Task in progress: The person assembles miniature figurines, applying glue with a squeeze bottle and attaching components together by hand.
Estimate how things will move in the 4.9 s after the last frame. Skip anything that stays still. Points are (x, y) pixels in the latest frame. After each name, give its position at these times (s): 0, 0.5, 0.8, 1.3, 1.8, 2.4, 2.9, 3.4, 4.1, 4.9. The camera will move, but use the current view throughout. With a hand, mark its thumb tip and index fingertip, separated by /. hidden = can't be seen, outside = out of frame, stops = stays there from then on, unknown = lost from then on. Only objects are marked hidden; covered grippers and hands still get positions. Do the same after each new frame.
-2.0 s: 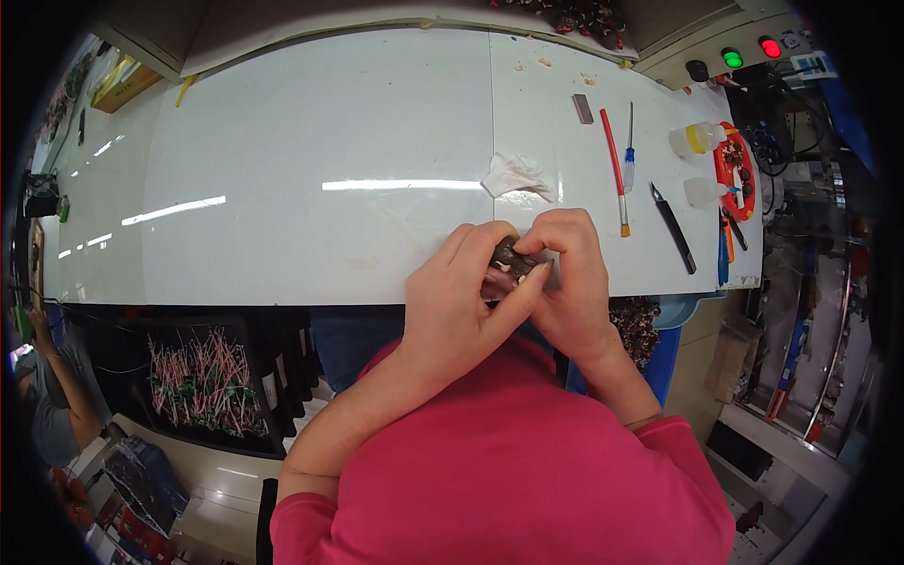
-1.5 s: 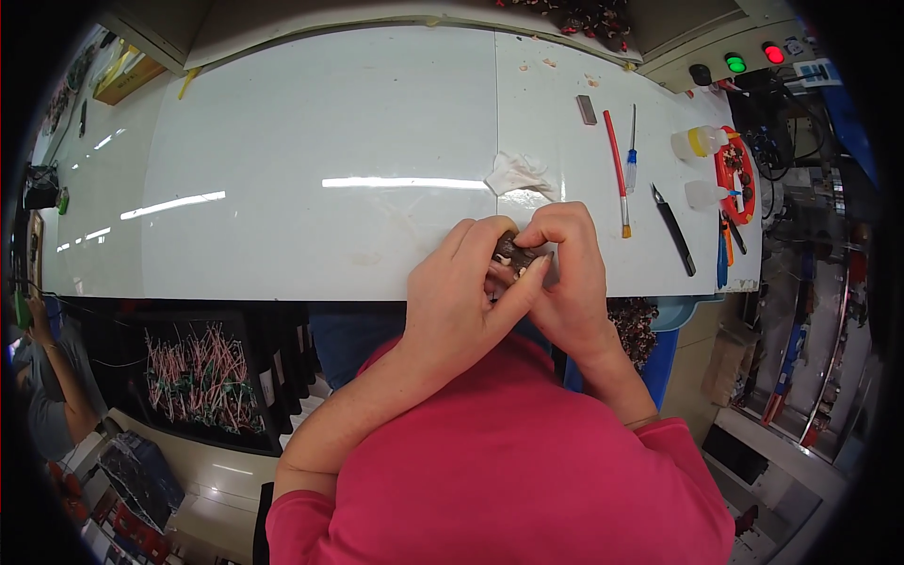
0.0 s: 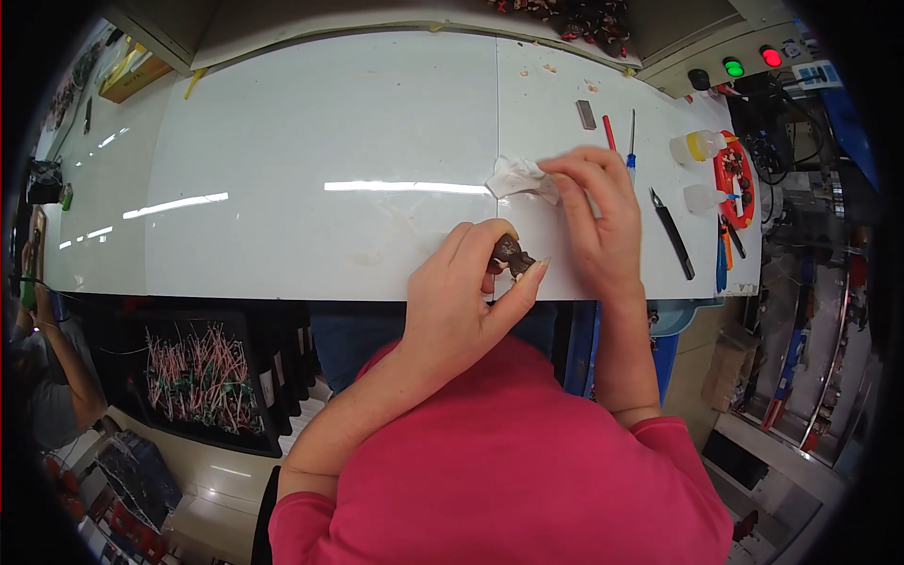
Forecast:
small brown-haired doll figurine: (511, 256) (512, 257) (510, 260) (512, 263) (494, 261) (436, 268) (398, 272) (397, 263) (468, 238) (482, 229)
crumpled white tissue: (518, 178) (508, 184) (515, 229) (520, 249) (525, 226) (542, 177) stops
left hand: (537, 270)/(510, 243) (534, 273)/(512, 244) (532, 275)/(510, 244) (534, 275)/(518, 244) (519, 279)/(504, 242) (451, 293)/(457, 238) (351, 286)/(421, 249) (337, 263)/(424, 247) (490, 258)/(476, 227) (509, 241)/(478, 217)
right hand: (561, 184)/(555, 170) (530, 188)/(532, 176) (541, 233)/(532, 216) (551, 262)/(531, 260) (551, 233)/(543, 223) (561, 194)/(574, 195) (559, 197)/(569, 196) (561, 197)/(565, 191) (573, 196)/(561, 184) (504, 259)/(519, 207)

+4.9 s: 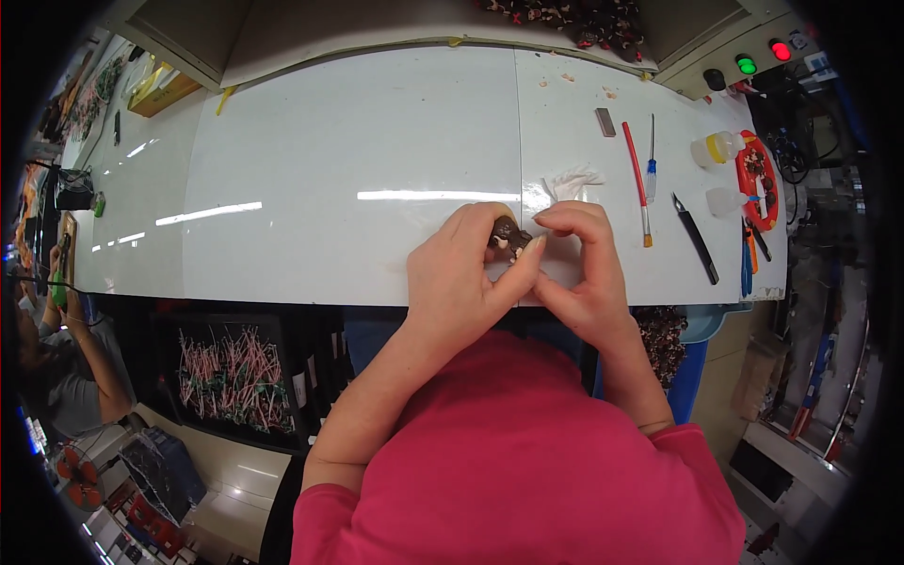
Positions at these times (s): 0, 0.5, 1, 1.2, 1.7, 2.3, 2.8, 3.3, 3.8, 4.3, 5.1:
small brown-haired doll figurine: (510, 237) (519, 239) (524, 241) (524, 238) (520, 234) (520, 250) (520, 246) (518, 266) (510, 264) (483, 264) (486, 269)
clear glue bottle with blue tip: (725, 201) (725, 201) (725, 201) (725, 201) (725, 201) (725, 201) (725, 201) (725, 201) (725, 201) (725, 201) (686, 238)
left hand: (536, 248)/(507, 226) (539, 247)/(507, 230) (543, 249)/(507, 239) (547, 251)/(512, 224) (495, 232)/(506, 208) (502, 255)/(520, 216) (506, 250)/(516, 218) (501, 257)/(512, 238) (492, 247)/(511, 242) (467, 253)/(481, 228) (465, 254)/(492, 216)
right hand: (532, 266)/(545, 216) (513, 260)/(527, 219) (511, 260)/(530, 221) (513, 257)/(534, 219) (516, 253)/(541, 215) (508, 267)/(542, 231) (513, 265)/(539, 229) (542, 260)/(535, 238) (534, 260)/(520, 237) (651, 249)/(659, 243) (670, 239)/(682, 217)

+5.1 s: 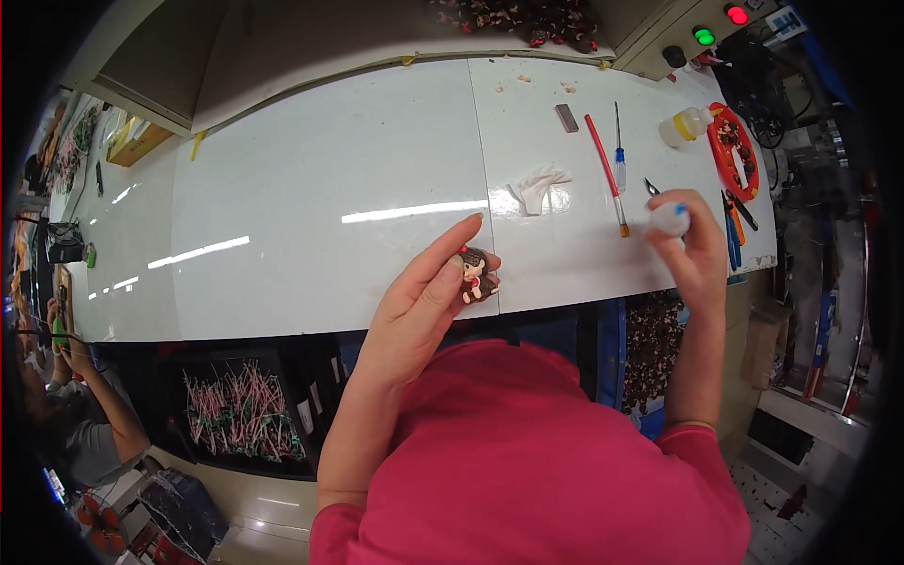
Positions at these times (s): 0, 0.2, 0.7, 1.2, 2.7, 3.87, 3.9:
small brown-haired doll figurine: (475, 275) (480, 276) (484, 276) (486, 272) (522, 268) (543, 268) (544, 271)
clear glue bottle with blue tip: (670, 219) (610, 263) (583, 267) (583, 262) (699, 184) stops
left hand: (452, 264)/(475, 223) (457, 264)/(477, 224) (462, 265)/(479, 224) (467, 259)/(486, 221) (546, 290)/(529, 235) (527, 285)/(525, 227) (524, 284)/(526, 230)
right hand: (654, 223)/(663, 199) (595, 295)/(611, 248) (566, 307)/(585, 258) (570, 299)/(590, 252) (520, 284)/(526, 239) (534, 277)/(557, 239) (534, 278)/(556, 241)

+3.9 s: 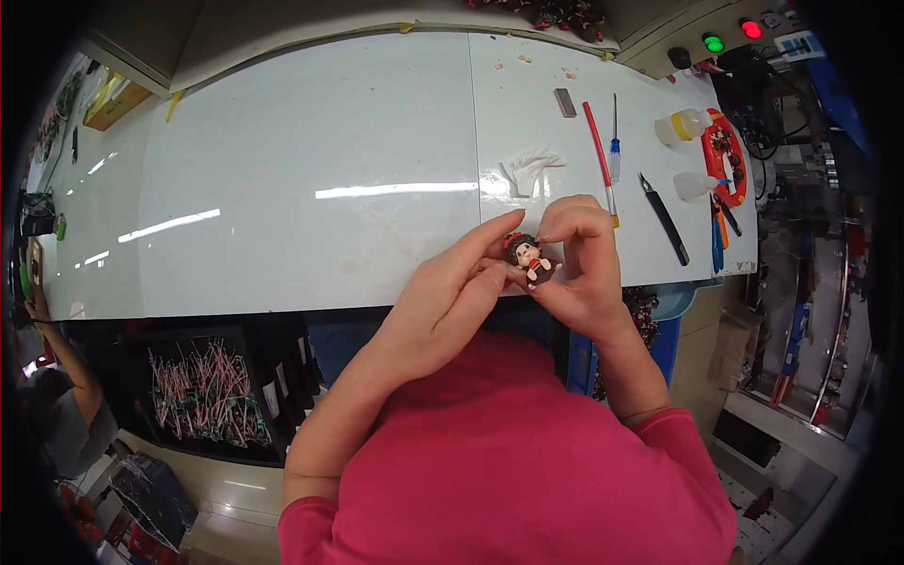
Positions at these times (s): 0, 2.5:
left hand: (509, 273)/(513, 215) (502, 287)/(516, 247)
right hand: (517, 267)/(546, 230) (506, 286)/(547, 253)

